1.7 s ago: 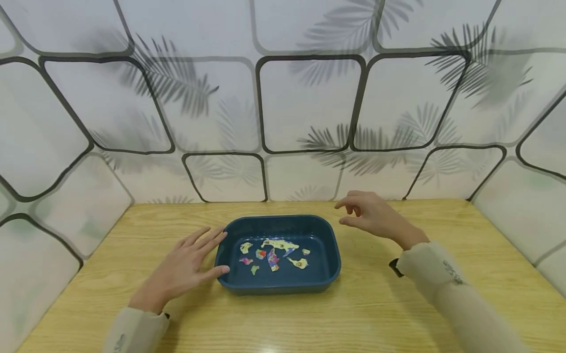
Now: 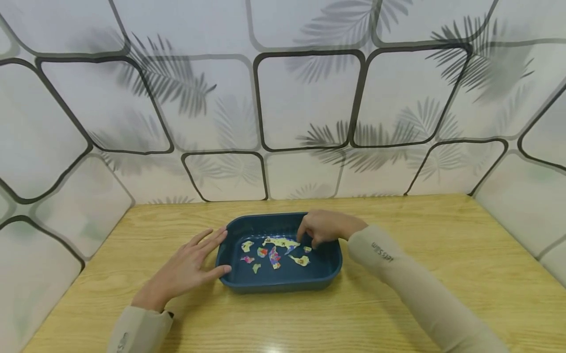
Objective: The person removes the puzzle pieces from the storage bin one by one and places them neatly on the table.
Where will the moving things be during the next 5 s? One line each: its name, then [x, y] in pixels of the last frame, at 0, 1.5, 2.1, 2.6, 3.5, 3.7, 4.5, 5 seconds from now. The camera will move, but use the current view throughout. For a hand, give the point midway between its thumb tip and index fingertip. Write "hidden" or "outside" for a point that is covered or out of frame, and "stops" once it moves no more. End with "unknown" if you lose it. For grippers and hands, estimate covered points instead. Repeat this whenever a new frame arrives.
tiny pale yellow puzzle piece: [308, 249] [305, 244] [314, 227] [335, 217] [360, 228] stops
right hand: [305, 245] [306, 245] [316, 228] [335, 217] [362, 228] [362, 230] [346, 214] [322, 216]

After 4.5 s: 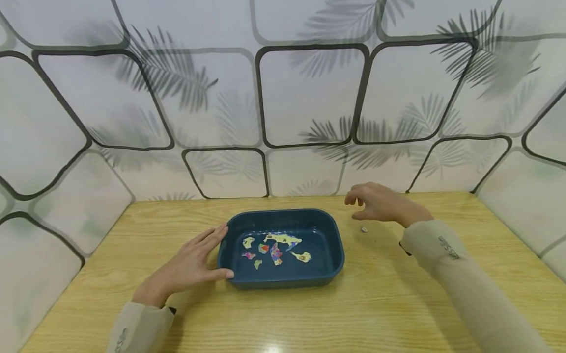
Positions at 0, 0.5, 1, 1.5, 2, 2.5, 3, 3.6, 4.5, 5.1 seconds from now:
yellow puzzle piece with a thin tail: [303, 257] [303, 257] [303, 257] [303, 257] [303, 257] [303, 257] [303, 257] [303, 257] [303, 244] [318, 223]
right hand: [348, 212] [324, 213] [303, 222] [297, 235] [298, 252] [298, 255] [299, 251] [298, 254] [299, 240] [315, 220]

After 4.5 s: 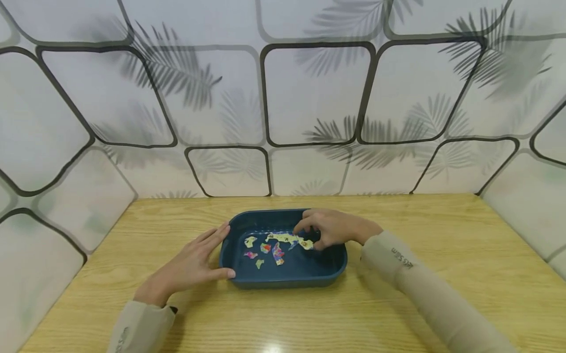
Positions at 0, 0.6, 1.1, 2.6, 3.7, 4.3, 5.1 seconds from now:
yellow puzzle piece with a thin tail: [306, 244] [322, 224] [340, 219] [381, 231] stops
right hand: [302, 240] [318, 220] [338, 216] [379, 228] [348, 208] [324, 207] [296, 219]

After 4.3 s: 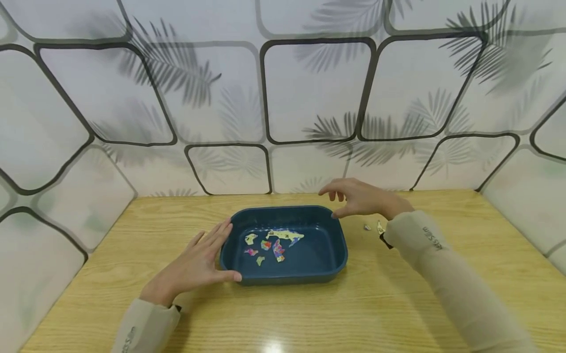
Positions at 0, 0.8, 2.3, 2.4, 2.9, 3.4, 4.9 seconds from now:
right hand: [324, 205] [296, 217] [274, 236] [276, 237] [278, 243] [280, 249] [276, 250]

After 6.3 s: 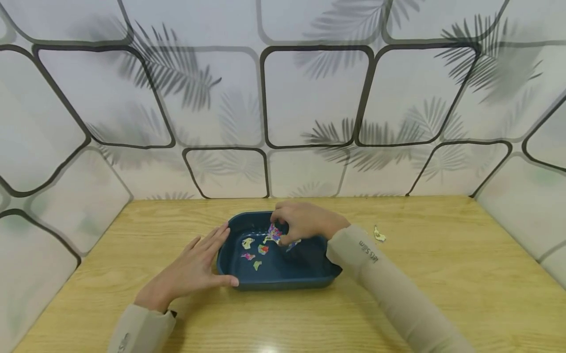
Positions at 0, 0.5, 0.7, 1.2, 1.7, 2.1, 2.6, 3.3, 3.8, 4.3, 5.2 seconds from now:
purple and pink puzzle piece: [275, 234] [291, 223] [295, 222] [312, 219] [331, 218] [339, 218] [356, 216] [382, 222] [391, 228] [392, 230] [394, 234]
right hand: [276, 233] [291, 223] [295, 223] [312, 220] [332, 218] [341, 220] [356, 218] [380, 222] [390, 228] unknown

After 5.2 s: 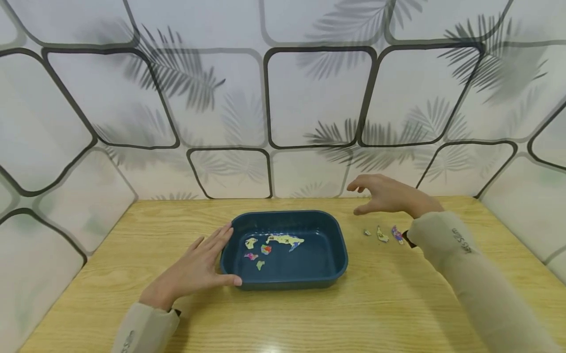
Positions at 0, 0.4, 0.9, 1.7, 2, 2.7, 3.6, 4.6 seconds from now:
right hand: [349, 201] [325, 202] [299, 206] [274, 224] [271, 231] [265, 243] [266, 250] [266, 254]

